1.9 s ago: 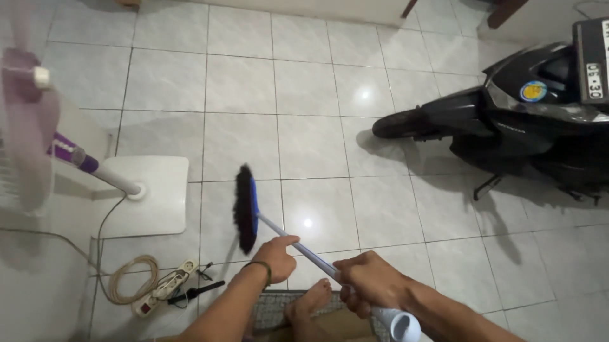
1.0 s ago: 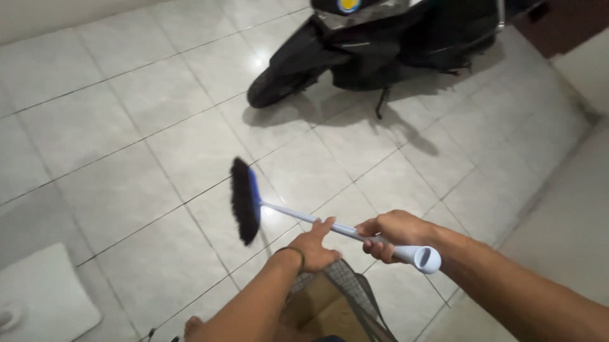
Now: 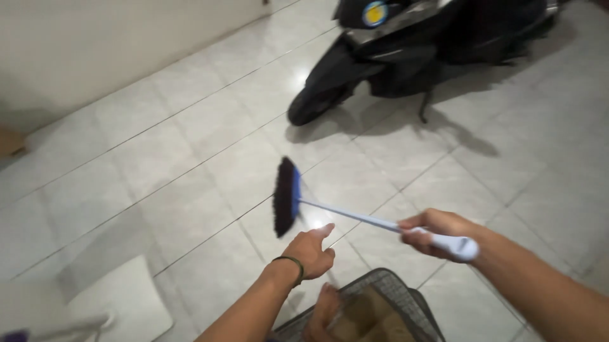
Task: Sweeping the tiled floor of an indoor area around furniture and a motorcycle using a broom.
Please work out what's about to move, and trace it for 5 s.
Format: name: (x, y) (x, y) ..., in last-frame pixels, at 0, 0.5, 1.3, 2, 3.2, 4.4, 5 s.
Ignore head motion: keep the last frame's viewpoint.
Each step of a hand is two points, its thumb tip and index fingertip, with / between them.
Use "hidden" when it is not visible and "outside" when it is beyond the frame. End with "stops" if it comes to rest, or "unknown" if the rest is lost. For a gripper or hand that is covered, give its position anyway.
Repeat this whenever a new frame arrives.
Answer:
blue broom with black bristles: (343, 213) (431, 198) (285, 266) (594, 165) (603, 170) outside outside
left hand: (328, 252)/(330, 224) (353, 237)/(356, 221) (272, 266)/(278, 260) (515, 185)/(511, 185) (550, 195)/(537, 197) (601, 162)/(575, 163) outside/(595, 161)
right hand: (404, 223)/(406, 230) (463, 215)/(454, 221) (316, 262)/(314, 272) outside outside outside outside

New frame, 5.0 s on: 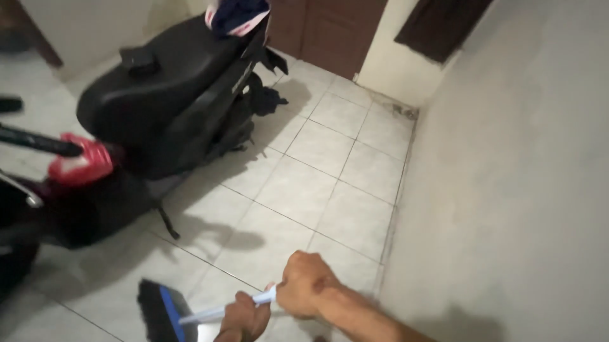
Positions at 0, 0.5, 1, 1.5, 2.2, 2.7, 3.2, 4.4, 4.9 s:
blue broom with black bristles: (214, 314) (326, 245) (282, 306) (334, 242) (330, 190) (368, 148) (425, 76) (393, 65) (400, 62)
left hand: (271, 293)/(243, 306) (358, 229)/(343, 233) (306, 279)/(294, 282) (359, 232)/(349, 231) (342, 193)/(332, 197) (381, 153)/(373, 156) (418, 95)/(412, 96) (410, 95)/(407, 97) (395, 92)/(394, 96)
right hand: (271, 294)/(292, 299) (397, 207)/(397, 214) (347, 244)/(352, 250) (407, 200)/(412, 205) (396, 131)/(397, 141) (420, 102)/(421, 107) (448, 45)/(453, 52) (437, 33)/(435, 42) (394, 51)/(392, 54)

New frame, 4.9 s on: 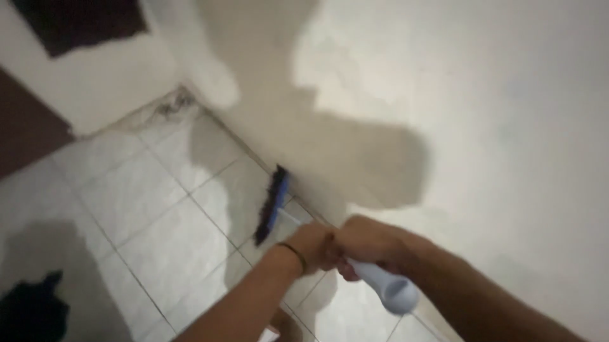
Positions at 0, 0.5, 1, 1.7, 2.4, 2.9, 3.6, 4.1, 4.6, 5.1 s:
blue broom with black bristles: (297, 220) (348, 277) (338, 285) (282, 227) (373, 316) (236, 200) (199, 225) (127, 201) (173, 162) (188, 156)
left hand: (331, 251)/(331, 252) (388, 327)/(382, 320) (345, 321)/(348, 322) (280, 271)/(285, 262) outside (209, 227)/(222, 227) (163, 255)/(182, 256) (118, 237)/(148, 239) (155, 206)/(179, 211) (158, 200)/(185, 204)
right hand: (330, 267)/(335, 276) (408, 331)/outside (369, 330)/outside (296, 289)/(296, 294) outside (202, 225)/(211, 230) (146, 266)/(142, 278) (43, 196)/(39, 212) (138, 174)/(135, 186) (144, 158)/(154, 171)

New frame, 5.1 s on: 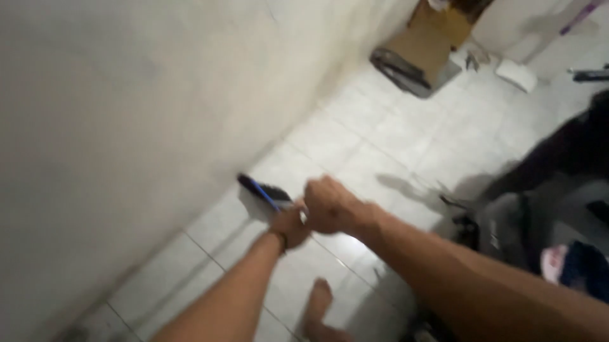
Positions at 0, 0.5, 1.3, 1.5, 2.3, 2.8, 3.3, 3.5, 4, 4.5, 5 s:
blue broom with black bristles: (276, 207) (229, 242) (193, 315) (272, 272) outside (263, 234) (285, 225) (294, 208) (378, 158) (398, 162) (232, 276)
left hand: (317, 235)/(312, 214) (274, 246)/(273, 228) (283, 276)/(271, 273) (298, 259)/(284, 260) (233, 293)/(220, 315) (289, 230)/(266, 256) (332, 190)/(326, 216) (346, 187)/(339, 210) (428, 166)/(420, 184) (389, 187)/(376, 185) (273, 271)/(265, 297)
right hand: (307, 223)/(315, 215) (264, 236)/(276, 239) (262, 296)/(279, 284) (273, 293)/(284, 298) (229, 335)/(231, 316) (278, 223)/(291, 212) (355, 184)/(383, 179) (377, 174)/(397, 191) (429, 165)/(448, 182) (416, 191)/(423, 194) (276, 321)/(280, 316)

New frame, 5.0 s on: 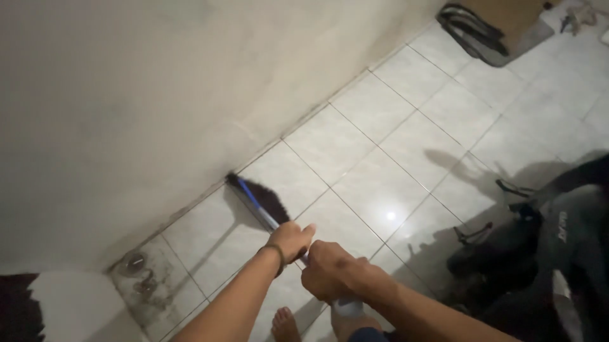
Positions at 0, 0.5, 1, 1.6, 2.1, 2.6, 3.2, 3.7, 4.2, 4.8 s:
blue broom with black bristles: (274, 224) (319, 203) (252, 243) (420, 114) (535, 52) outside outside outside outside outside
left hand: (313, 226)/(302, 249) (291, 231)/(293, 230) (255, 261)/(254, 235) (436, 155)/(430, 157) (505, 82)/(497, 88) outside outside outside outside outside
right hand: (314, 273)/(318, 269) (370, 232)/(382, 238) (303, 267)/(311, 276) (478, 136)/(464, 152) (570, 7)/(554, 20) outside outside outside outside outside

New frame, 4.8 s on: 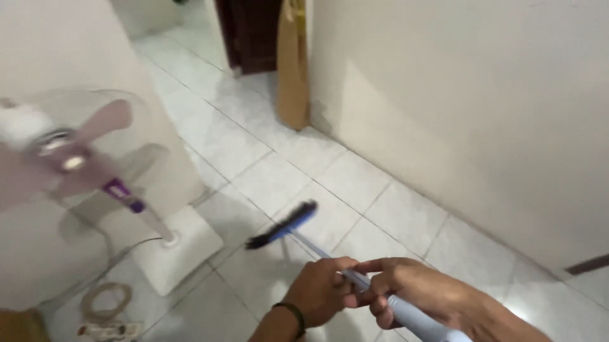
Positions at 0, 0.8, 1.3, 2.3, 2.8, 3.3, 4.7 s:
blue broom with black bristles: (321, 253) (313, 132) (387, 127) (441, 140) (425, 114) (494, 197) outside
left hand: (354, 288)/(359, 279) (316, 159)/(320, 152) (391, 151)/(399, 144) (437, 143)/(447, 148) (418, 129)/(429, 136) (460, 158)/(472, 168) (599, 202)/(607, 218)
right hand: (375, 298)/(356, 289) (335, 138)/(332, 144) (408, 132)/(405, 137) (470, 161)/(459, 162) (449, 131)/(445, 130) (541, 232)/(522, 230) outside

